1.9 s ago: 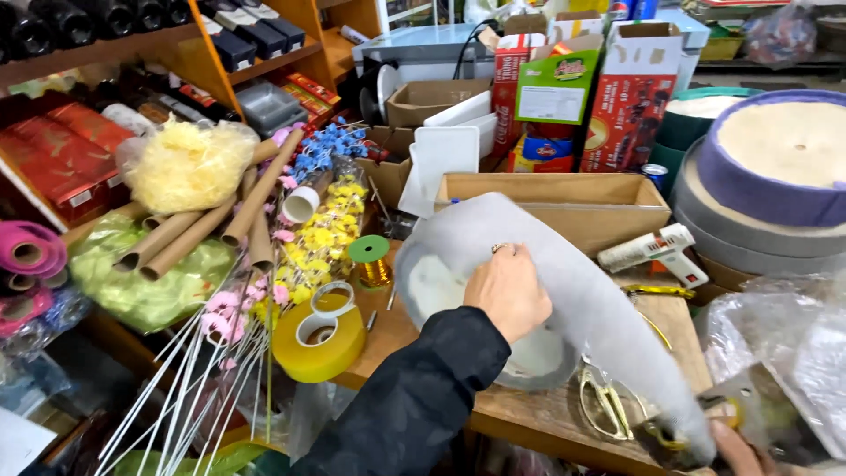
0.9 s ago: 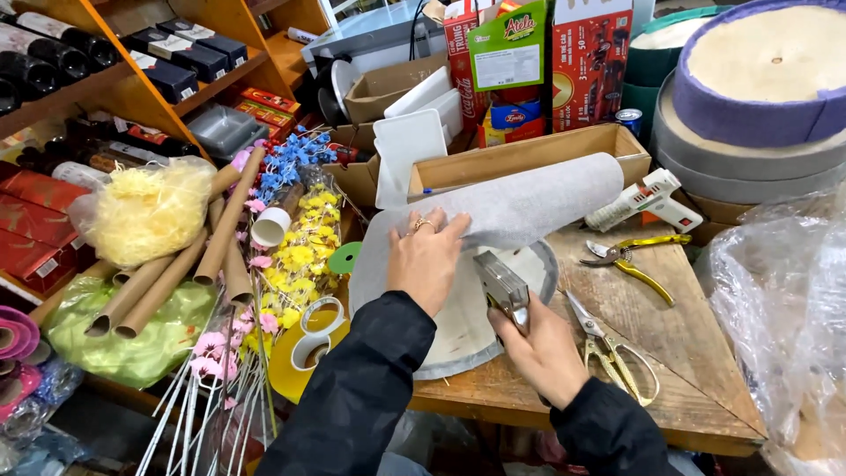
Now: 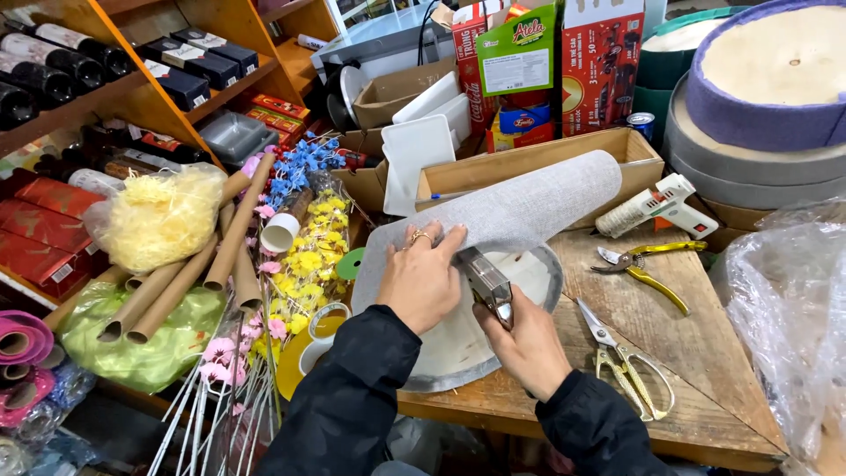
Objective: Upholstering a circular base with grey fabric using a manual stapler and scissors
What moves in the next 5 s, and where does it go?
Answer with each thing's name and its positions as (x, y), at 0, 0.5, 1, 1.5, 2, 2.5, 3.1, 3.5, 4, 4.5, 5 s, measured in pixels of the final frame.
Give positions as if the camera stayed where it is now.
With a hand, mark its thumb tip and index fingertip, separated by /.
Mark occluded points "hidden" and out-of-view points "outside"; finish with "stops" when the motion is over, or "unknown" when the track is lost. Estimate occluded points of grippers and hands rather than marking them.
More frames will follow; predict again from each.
grey fabric strip: (492, 214) (490, 214) (483, 213) (478, 221) (464, 225) (384, 224) (359, 228) (345, 231) (334, 233) (332, 238) (349, 304)
round wooden base: (465, 312) (465, 312) (465, 312) (448, 317) (435, 321) (380, 339) (359, 336) (341, 333) (336, 340) (358, 333) (420, 378)
metal staple gun: (485, 284) (484, 283) (476, 285) (587, 314) (693, 357) stops
gold-handled scissors: (617, 357) (617, 357) (617, 357) (617, 357) (617, 357) (558, 391) (420, 306) (385, 302) (384, 297) (398, 293) (408, 337)
left hand: (443, 269)/(461, 231) (437, 269)/(461, 232) (440, 276)/(454, 233) (446, 263)/(441, 229) (419, 289)/(404, 242) (359, 303)/(330, 247) (329, 311)/(311, 256) (316, 311)/(302, 258) (309, 310)/(295, 260) (311, 308)/(305, 267) (340, 366)/(338, 338)
right hand: (481, 310)/(488, 306) (478, 306)/(488, 305) (459, 308)/(471, 305) (567, 332)/(582, 313) (618, 382)/(653, 365) (556, 409)/(565, 368) (443, 360)/(471, 291) (424, 352)/(446, 279) (427, 331)/(445, 269) (439, 319)/(452, 267) (472, 370)/(461, 313)

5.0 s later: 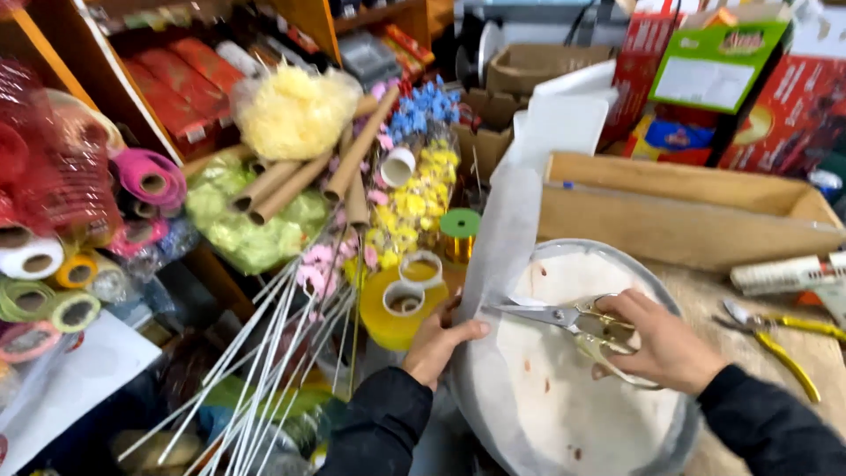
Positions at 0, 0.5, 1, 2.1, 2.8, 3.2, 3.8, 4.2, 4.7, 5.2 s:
grey fabric strip: (500, 264) (512, 345) (506, 348) (519, 353) (509, 343) (503, 340) (513, 348) (515, 358) (489, 388) (483, 413)
round wooden base: (579, 368) (621, 455) (618, 453) (643, 463) (640, 451) (633, 435) (659, 406) stops
gold-handled scissors: (576, 321) (566, 432) (540, 456) (552, 454) (545, 464) (564, 446) (683, 431) (630, 405) (552, 377) (558, 396)
left hand: (484, 321)/(465, 291) (498, 411)/(484, 380) (489, 427)/(481, 384) (494, 439)/(498, 395) (488, 428)/(484, 388) (509, 421)/(489, 390) (489, 352)/(484, 323) (499, 353)/(505, 340) (499, 395)/(499, 388) (531, 419)/(514, 413)
right hand: (592, 375)/(596, 315) outside/(628, 424) outside/(628, 422) outside/(647, 395) outside/(648, 395) (648, 464)/(643, 393) outside/(740, 434) outside/(709, 416) (661, 430)/(638, 352) (693, 448)/(647, 357)

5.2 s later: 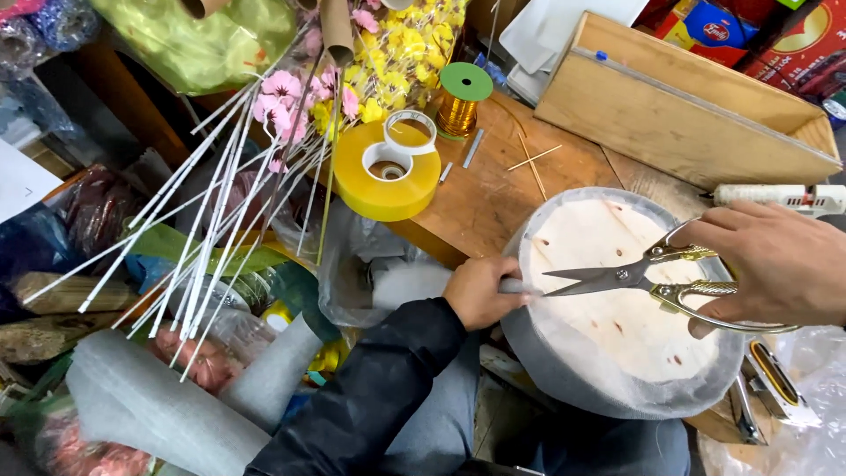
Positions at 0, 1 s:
grey fabric strip: (482, 286) (442, 301)
gold-handled scissors: (637, 276) (611, 287)
left hand: (535, 296)/(514, 289) (508, 307)/(508, 290)
right hand: (691, 334)/(670, 249) (671, 317)/(640, 261)

